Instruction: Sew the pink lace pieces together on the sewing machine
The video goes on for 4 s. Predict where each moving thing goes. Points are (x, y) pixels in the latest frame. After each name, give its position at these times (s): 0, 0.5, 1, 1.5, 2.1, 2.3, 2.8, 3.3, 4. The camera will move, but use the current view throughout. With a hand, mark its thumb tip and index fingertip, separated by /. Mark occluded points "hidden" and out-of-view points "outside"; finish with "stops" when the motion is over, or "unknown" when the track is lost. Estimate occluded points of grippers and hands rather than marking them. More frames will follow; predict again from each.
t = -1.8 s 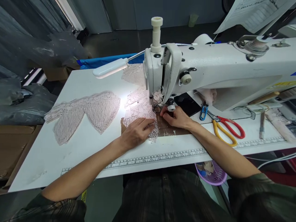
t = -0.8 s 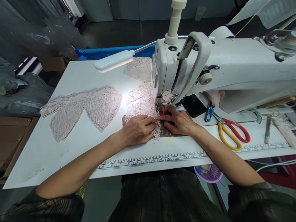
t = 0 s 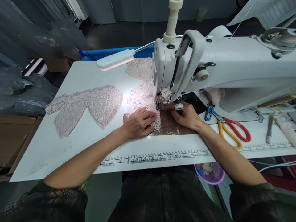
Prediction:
pink lace piece: (144, 105) (146, 106) (146, 106) (146, 106) (144, 105) (143, 104) (142, 102) (141, 101) (142, 99)
left hand: (154, 126)/(157, 121) (155, 124)/(154, 126) (156, 126)/(156, 128) (157, 128)/(158, 128) (157, 132)/(155, 131) (155, 131)/(154, 129) (155, 130)/(155, 125) (156, 128)/(156, 120) (157, 125)/(156, 114)
right hand: (172, 112)/(166, 114) (169, 115)/(161, 114) (166, 120)/(157, 117) (166, 123)/(157, 121) (165, 123)/(157, 119) (165, 122)/(157, 118) (163, 120)/(157, 113) stops

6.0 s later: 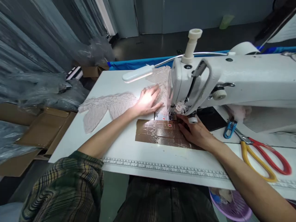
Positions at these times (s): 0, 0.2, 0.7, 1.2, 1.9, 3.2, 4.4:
pink lace piece: (160, 93) (158, 98) stops
pink lace piece: (110, 105) (110, 105) (114, 109) (122, 111) (164, 137) (175, 134) (153, 136)
left hand: (159, 106)/(160, 94) (144, 110)/(143, 99) (124, 109)/(124, 114) (143, 118)/(143, 123) (149, 124)/(145, 126) (159, 135)/(160, 129) (153, 129)/(149, 115)
right hand: (180, 125)/(177, 119) (179, 126)/(176, 118) (178, 125)/(175, 118) (178, 125)/(175, 118) (177, 129)/(175, 128) (189, 128)/(197, 130) (171, 131)/(166, 125)

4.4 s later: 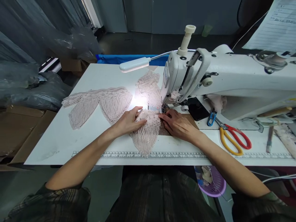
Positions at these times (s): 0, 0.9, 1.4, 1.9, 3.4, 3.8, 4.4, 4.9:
left hand: (148, 121)/(143, 109) (149, 121)/(144, 110) (151, 123)/(144, 110) (150, 122)/(144, 111) (161, 121)/(161, 113) stops
right hand: (164, 122)/(159, 117) (167, 124)/(159, 120) (168, 123)/(160, 119) (168, 131)/(159, 129) (168, 128)/(160, 124) stops

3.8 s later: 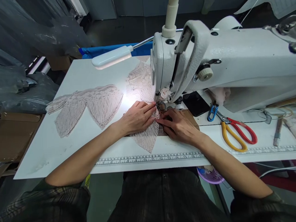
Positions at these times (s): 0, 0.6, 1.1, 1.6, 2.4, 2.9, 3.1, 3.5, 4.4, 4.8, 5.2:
pink lace piece: (146, 127) (146, 126) (146, 126) (146, 125) (147, 119) (146, 115) (147, 115) (145, 114) (144, 112) stops
left hand: (155, 119)/(156, 110) (154, 119)/(156, 110) (155, 120)/(157, 110) (155, 121)/(157, 119) (155, 117)/(158, 111) (150, 103)/(149, 99) (149, 106)/(150, 101) (154, 135)/(151, 134) (153, 132)/(150, 134) (155, 134)/(153, 131) (152, 131)/(154, 132)
right hand: (164, 126)/(156, 123) (164, 125)/(156, 123) (163, 126)/(156, 122) (164, 127)/(156, 123) (163, 119)/(155, 114) (163, 123)/(156, 116) (166, 121)/(158, 113) (171, 117)/(164, 115) (158, 134)/(158, 134) (158, 134)/(158, 134) (169, 119)/(164, 114)

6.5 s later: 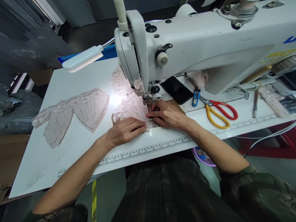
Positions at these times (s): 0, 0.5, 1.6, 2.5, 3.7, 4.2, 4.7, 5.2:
pink lace piece: (132, 110) (127, 104) (126, 99) (126, 100) (124, 93) (124, 91) (122, 89) (122, 87)
left hand: (142, 130)/(147, 130) (144, 126)/(144, 129) (141, 116)/(143, 117) (142, 117)/(141, 118) (142, 118)/(143, 112) (143, 117)/(143, 109) (144, 117)/(142, 105) (143, 115)/(142, 103)
right hand: (153, 118)/(146, 118) (153, 119)/(146, 117) (152, 115)/(145, 109) (154, 110)/(147, 108) (152, 112)/(145, 108) (150, 112)/(145, 108) (154, 102)/(153, 107) (153, 106)/(151, 102)

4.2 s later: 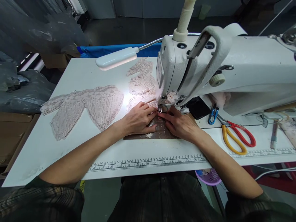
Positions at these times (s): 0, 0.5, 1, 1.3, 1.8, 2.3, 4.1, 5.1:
pink lace piece: (143, 95) (142, 93) (143, 90) (144, 88) (147, 85) (148, 95) stops
pink lace piece: (88, 103) (88, 103) (88, 103) (88, 103) (88, 103) (87, 109) hidden hidden
left hand: (158, 125)/(157, 116) (158, 125)/(158, 112) (157, 123)/(157, 109) (155, 118)/(156, 106) (151, 94)/(150, 89) (113, 105)/(107, 100) unknown
right hand: (165, 121)/(159, 115) (173, 112)/(168, 116) (170, 116)/(168, 111) (170, 116)/(167, 110) (169, 118)/(165, 111) (167, 122)/(164, 112) (117, 123)/(112, 112) (120, 122)/(114, 114)

